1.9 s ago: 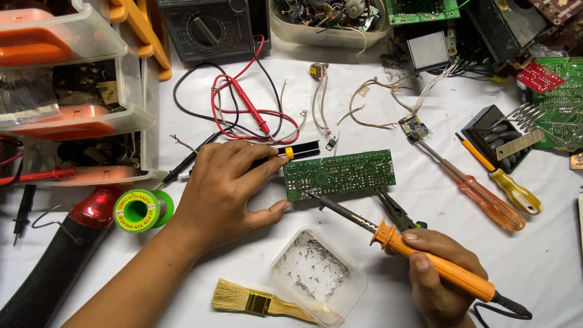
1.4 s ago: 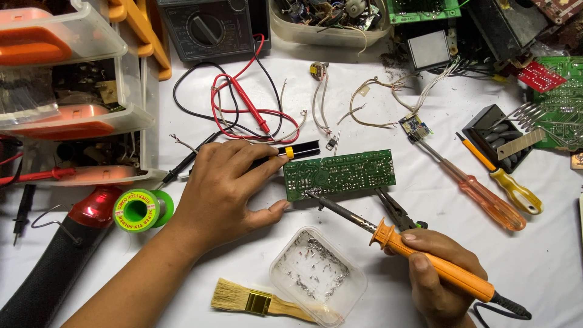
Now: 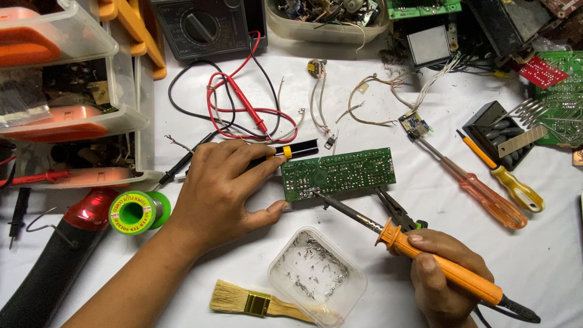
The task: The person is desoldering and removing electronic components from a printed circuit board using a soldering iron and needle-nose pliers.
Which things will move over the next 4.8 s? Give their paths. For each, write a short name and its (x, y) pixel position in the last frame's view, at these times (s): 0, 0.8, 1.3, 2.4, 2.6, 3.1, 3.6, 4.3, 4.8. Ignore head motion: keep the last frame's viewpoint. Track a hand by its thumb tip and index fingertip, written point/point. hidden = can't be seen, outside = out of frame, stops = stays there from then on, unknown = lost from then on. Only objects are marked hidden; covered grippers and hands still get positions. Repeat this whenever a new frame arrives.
right hand: (427, 256)/(419, 242) (429, 254)/(422, 240) (430, 257)/(423, 242) (433, 256)/(427, 243) (434, 255)/(428, 243) (433, 253)/(426, 241) (432, 254)/(426, 241) (437, 259)/(431, 245) (436, 261)/(430, 247)

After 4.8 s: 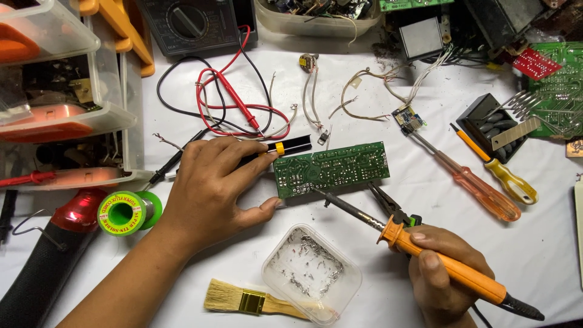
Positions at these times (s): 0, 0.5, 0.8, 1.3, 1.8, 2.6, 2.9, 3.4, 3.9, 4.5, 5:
orange-handled soldering iron: (420, 248) (417, 250) (416, 250) (414, 248) (411, 249) (412, 246) (411, 248) (414, 250) (406, 249) stops
right hand: (430, 256)/(423, 242) (427, 256)/(420, 242) (426, 255)/(421, 241) (425, 256)/(417, 242) (423, 254)/(413, 241) (422, 254)/(414, 240) (422, 255)/(415, 241) (426, 258)/(419, 243) (415, 255)/(408, 241) stops

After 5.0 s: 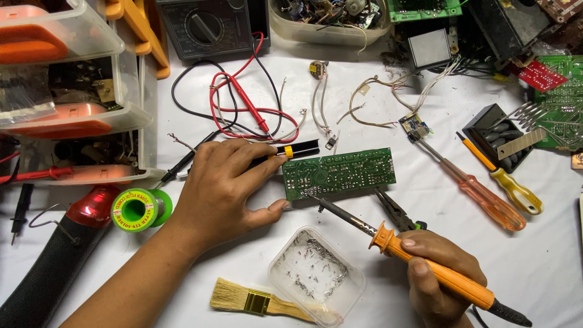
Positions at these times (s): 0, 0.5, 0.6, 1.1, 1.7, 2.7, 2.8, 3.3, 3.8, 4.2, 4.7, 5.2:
orange-handled soldering iron: (412, 255) (410, 254) (413, 255) (409, 255) (408, 254) (409, 258) (411, 256) (412, 256) (411, 252) (432, 251) (453, 251) (451, 253)
right hand: (420, 261)/(413, 247) (420, 261)/(411, 246) (421, 261)/(411, 247) (418, 260)/(411, 246) (416, 260)/(409, 245) (419, 263)/(410, 248) (420, 263)/(412, 248) (423, 262)/(414, 247) (419, 259)/(410, 245) (439, 260)/(431, 240) (456, 255)/(452, 237) (456, 256)/(451, 240)

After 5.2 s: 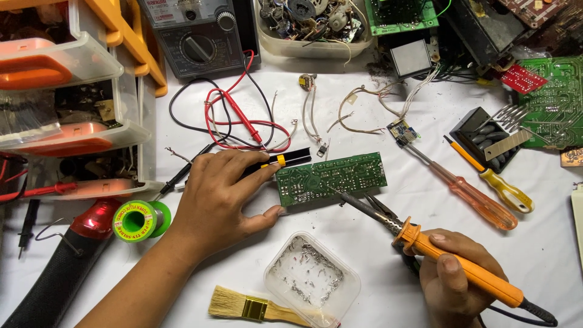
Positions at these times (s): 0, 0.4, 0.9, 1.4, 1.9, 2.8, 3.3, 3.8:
orange-handled soldering iron: (437, 252) outside outside outside outside outside outside outside
right hand: (447, 256)/(442, 241) outside outside outside outside outside (504, 275)/(509, 282) outside/(260, 327)

